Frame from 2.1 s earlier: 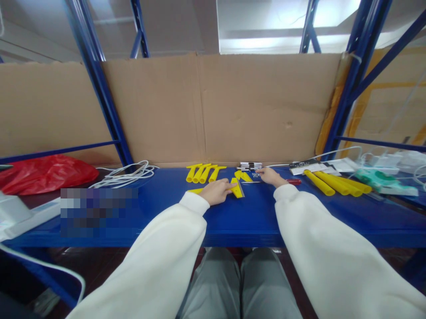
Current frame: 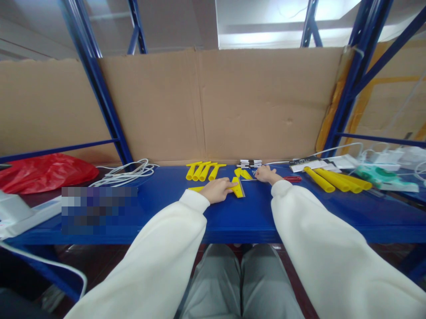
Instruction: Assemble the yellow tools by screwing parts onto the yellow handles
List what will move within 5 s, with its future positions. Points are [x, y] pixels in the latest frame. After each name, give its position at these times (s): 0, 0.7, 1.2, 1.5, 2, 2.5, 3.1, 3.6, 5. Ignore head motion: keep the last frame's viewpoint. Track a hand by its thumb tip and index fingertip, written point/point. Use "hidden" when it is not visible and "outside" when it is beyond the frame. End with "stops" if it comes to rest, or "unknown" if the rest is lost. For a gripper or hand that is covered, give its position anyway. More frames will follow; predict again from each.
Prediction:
yellow T-shaped scraper: [223, 187] [223, 186] [223, 187] [223, 187] [223, 187] [223, 187] [223, 187] [222, 186] [219, 178]
left hand: [231, 189]/[237, 186] [231, 190]/[237, 186] [231, 189]/[238, 186] [231, 189]/[238, 185] [231, 190]/[238, 186] [231, 190]/[238, 188] [232, 190]/[238, 187] [229, 187]/[234, 184] [223, 163]/[220, 160]
right hand: [257, 175]/[254, 175] [243, 170]/[240, 173] [236, 173]/[234, 177] [235, 175]/[235, 179] [235, 179]/[236, 181] [236, 179]/[236, 181] [236, 179]/[237, 179] [234, 181]/[234, 179] [258, 173]/[255, 174]

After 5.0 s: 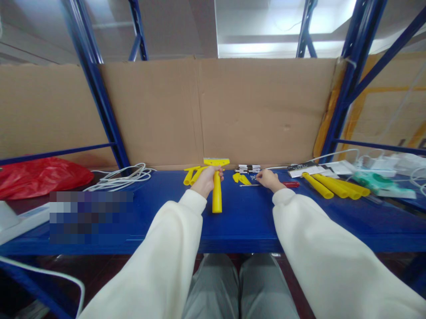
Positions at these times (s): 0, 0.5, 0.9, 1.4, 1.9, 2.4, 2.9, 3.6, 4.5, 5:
yellow T-shaped scraper: [217, 183] [220, 194] [222, 197] [222, 196] [222, 196] [222, 197] [223, 197] [223, 197] [221, 196] [217, 194]
red-handled screwdriver: [288, 185] [288, 185] [288, 185] [288, 185] [288, 185] [288, 185] [288, 185] [288, 185] [288, 185] [275, 187]
left hand: [221, 168]/[219, 165] [227, 184]/[229, 179] [230, 187]/[233, 184] [232, 188]/[234, 184] [232, 188]/[234, 185] [231, 187]/[233, 186] [231, 187]/[233, 185] [233, 187]/[236, 185] [231, 184]/[231, 182] [224, 183]/[225, 183]
right hand: [256, 178]/[254, 179] [257, 178]/[255, 179] [256, 180]/[253, 177] [251, 178]/[250, 181] [236, 185]/[240, 187] [236, 184]/[239, 186] [236, 183]/[239, 181] [236, 185]/[240, 180] [253, 176]/[258, 177] [272, 187]/[275, 186]

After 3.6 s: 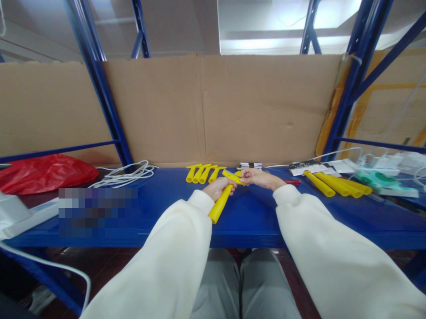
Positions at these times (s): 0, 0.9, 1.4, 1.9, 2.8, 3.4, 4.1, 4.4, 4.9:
red-handled screwdriver: [288, 183] [288, 183] [276, 184] [272, 176] stops
left hand: [234, 185]/[237, 182] [233, 182]/[233, 179] [226, 181]/[227, 181] [227, 181]/[227, 180] [228, 182]/[228, 180] [227, 182]/[228, 180] [228, 183]/[228, 180] [227, 182]/[228, 181] [226, 184]/[229, 184]
right hand: [238, 183]/[242, 177] [254, 174]/[259, 175] [273, 185]/[277, 184] [269, 179]/[270, 177] stops

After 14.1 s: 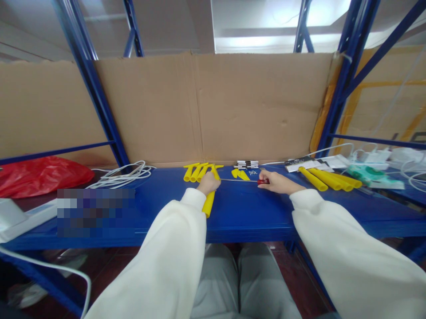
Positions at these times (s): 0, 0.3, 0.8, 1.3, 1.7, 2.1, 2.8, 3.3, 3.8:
left hand: [217, 183]/[217, 183] [217, 182]/[217, 183] [217, 183]/[218, 184] [218, 183]/[218, 183] [218, 182]/[219, 183] [218, 183]/[218, 184] [219, 183]/[219, 184] [225, 183]/[220, 174] [224, 186]/[223, 177]

